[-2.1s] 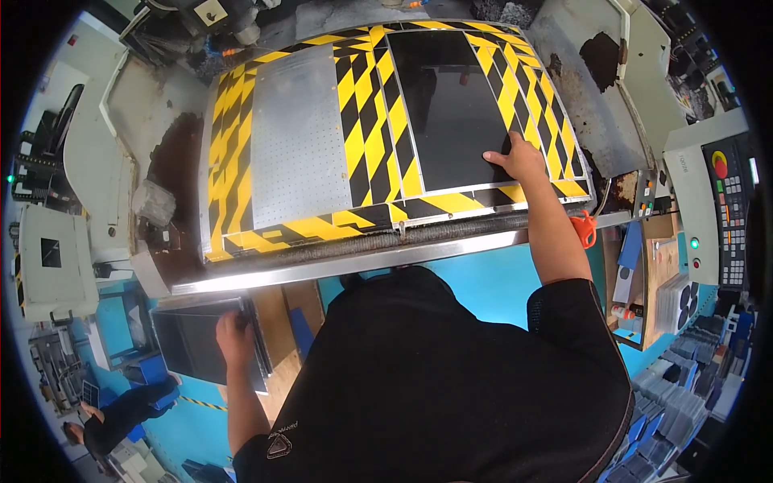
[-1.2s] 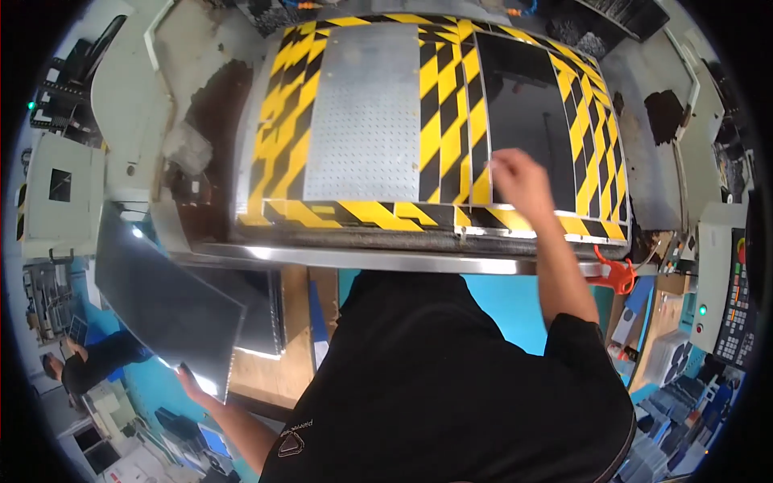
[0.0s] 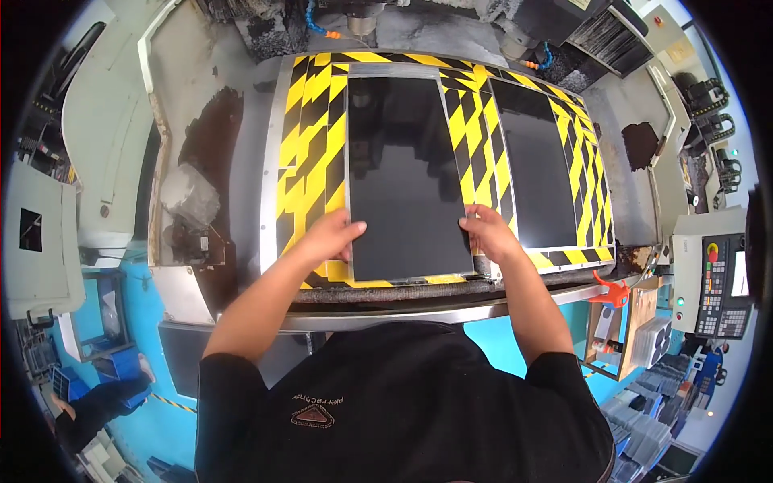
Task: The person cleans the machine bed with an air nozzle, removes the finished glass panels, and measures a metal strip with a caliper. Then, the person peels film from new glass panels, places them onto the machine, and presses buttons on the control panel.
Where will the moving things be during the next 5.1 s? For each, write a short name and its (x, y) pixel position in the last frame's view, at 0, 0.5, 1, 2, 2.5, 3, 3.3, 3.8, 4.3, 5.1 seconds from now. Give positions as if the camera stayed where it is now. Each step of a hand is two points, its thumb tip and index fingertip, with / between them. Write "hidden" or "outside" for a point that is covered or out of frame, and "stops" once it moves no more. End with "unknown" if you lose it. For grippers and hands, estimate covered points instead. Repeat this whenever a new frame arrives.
plain black glass panel: (405, 173) (402, 156) (401, 168) (400, 156) (403, 158) (412, 165) (412, 165) (412, 165) (412, 165) hidden
left hand: (363, 224)/(355, 233) (357, 202)/(350, 199) (343, 204)/(337, 193) (350, 251)/(358, 200) (351, 253)/(364, 202) (344, 250)/(361, 200) (358, 237)/(364, 201) (456, 354)/(454, 341) (439, 393)/(436, 382) (543, 426)/(543, 416)
right hand: (463, 221)/(463, 212) (457, 199)/(459, 190) (456, 199)/(459, 190) (453, 201)/(459, 195) (454, 201)/(460, 197) (556, 278)/(550, 274) (579, 314)/(574, 316) (644, 244)/(651, 246) (510, 381)/(509, 377) (556, 450)/(550, 452)

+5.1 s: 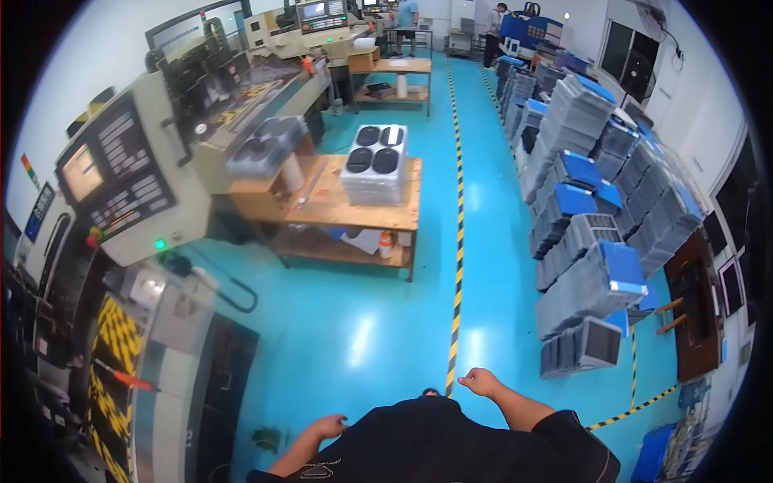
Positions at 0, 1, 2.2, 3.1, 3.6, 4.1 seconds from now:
silver dial caliper: (312, 184) (312, 184) (312, 184) (312, 184) (329, 181) (367, 118)
left hand: (350, 426)/(348, 416) (443, 182)/(439, 183) (422, 126)/(420, 131) (334, 183)/(337, 188) (333, 174)/(336, 170) (383, 116)/(384, 117)
right hand: (458, 381)/(467, 382) (535, 265)/(535, 266) (505, 152)/(505, 153) (423, 90)/(426, 91) (417, 95)/(419, 97) (444, 100)/(447, 103)

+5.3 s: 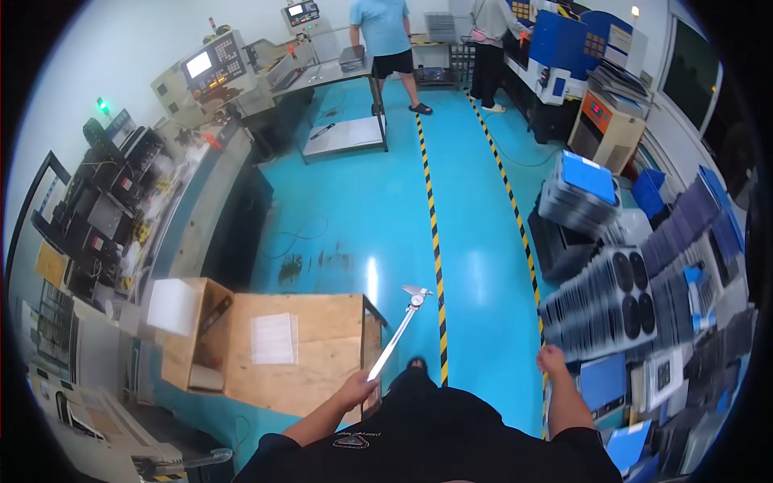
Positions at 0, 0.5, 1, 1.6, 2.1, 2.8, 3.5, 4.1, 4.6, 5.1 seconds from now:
silver dial caliper: (397, 334) (420, 193) (474, 134) (485, 99) (489, 85) (434, 52) (347, 41) (323, 66) (311, 76) (309, 79)
left hand: (380, 379)/(376, 382) (405, 218)/(399, 224) (457, 145)/(451, 148) (469, 100)/(466, 103) (481, 86)/(477, 89) (437, 56)/(435, 59) (355, 40)/(357, 40) (323, 62)/(324, 61) (312, 75)/(314, 74) (317, 74)/(319, 75)
right hand: (540, 349)/(539, 355) (513, 313)/(516, 314) (538, 162)/(537, 165) (529, 165)/(529, 166) (522, 107)/(523, 111) (496, 88)/(498, 88) (422, 53)/(422, 53) (382, 52)/(382, 53) (317, 52)/(314, 52) (289, 49)/(289, 51)

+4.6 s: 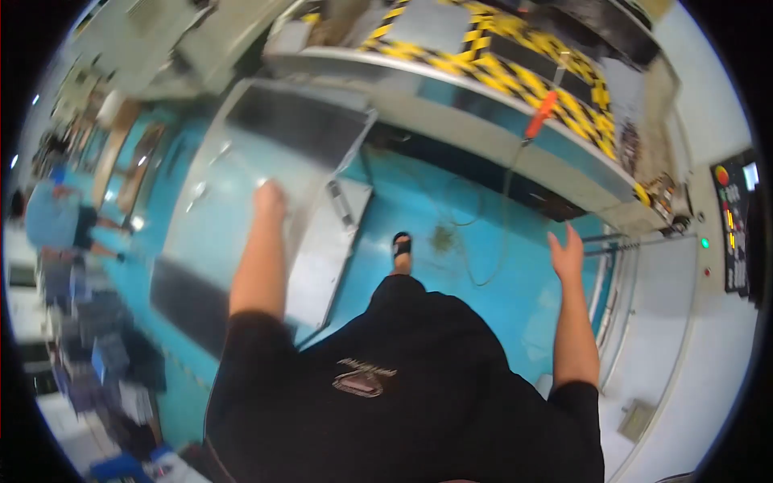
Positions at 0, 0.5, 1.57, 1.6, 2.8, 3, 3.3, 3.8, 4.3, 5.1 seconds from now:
silver dial caliper: (240, 167) (274, 153) hidden hidden hidden hidden hidden hidden hidden (278, 155)
orange air nozzle gun: (543, 111) (600, 115) (626, 108) (629, 112) (534, 76) (557, 81) (601, 118) (615, 147) (600, 135) (610, 130)
black panel with cut strips: (540, 64) (540, 64) (540, 64) (540, 64) (540, 64) (540, 64) (540, 64) (561, 74) (564, 72) (539, 51)
left hand: (286, 173)/(285, 179) (300, 191)/(294, 195) (483, 69)/(487, 77) (484, 65)/(488, 71) (497, 64)/(492, 68) (496, 65)/(495, 66) (491, 61)/(490, 63) (499, 45)/(501, 47) (512, 42)/(516, 44) (475, 45)/(468, 36)
right hand: (558, 243)/(575, 231) (584, 113)/(583, 117) (628, 114)/(636, 120) (631, 119)/(639, 125) (541, 82)/(550, 88) (557, 86)/(565, 92) (597, 119)/(604, 128) (608, 144)/(616, 154) (603, 128)/(606, 135) (602, 124)/(606, 128)

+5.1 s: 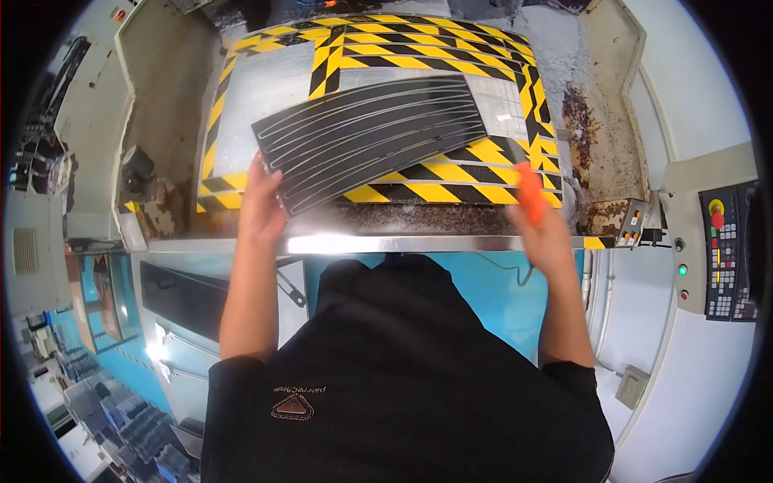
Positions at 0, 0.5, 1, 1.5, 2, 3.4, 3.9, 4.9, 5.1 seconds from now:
orange air nozzle gun: (529, 193) (562, 247) stops
black panel with cut strips: (374, 135) (283, 210) (332, 320) (365, 350) (406, 433) (406, 443) (393, 448) (390, 472) (378, 469)
left hand: (281, 175)/(273, 146) (199, 292)/(183, 256) (229, 376)/(233, 341) (296, 443)/(290, 405) (380, 475)/(351, 441) outside/(367, 463) outside/(361, 474) outside outside
right hand: (511, 215)/(521, 203) (433, 264)/(433, 238) (363, 352)/(350, 333) (435, 350)/(421, 351) (440, 433)/(434, 428) outside outside outside outside

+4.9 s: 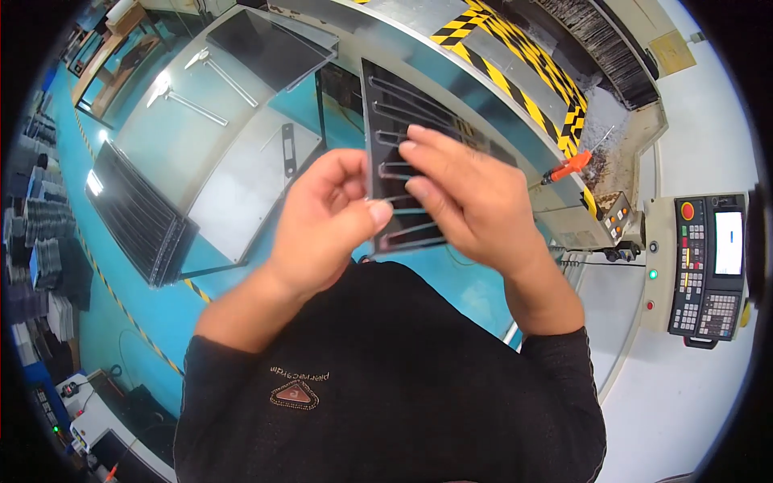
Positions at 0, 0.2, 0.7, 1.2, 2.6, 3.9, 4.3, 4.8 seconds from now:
black panel with cut strips: (429, 135) (402, 145) (411, 157) (441, 152) (434, 165) (490, 165) (498, 148) (496, 118)
left hand: (383, 200)/(384, 162) (372, 205)/(378, 172) (400, 199)/(403, 181) (411, 216)/(412, 187) (348, 212)/(343, 177) (299, 174)/(323, 157) (311, 163)/(333, 144) (370, 125)/(392, 107)
right hand: (418, 182)/(412, 147) (402, 190)/(400, 166) (413, 183)/(413, 167) (422, 188)/(424, 170) (451, 221)/(432, 214) (471, 221)/(460, 208) (473, 208)/(463, 195) (589, 240)/(596, 227)

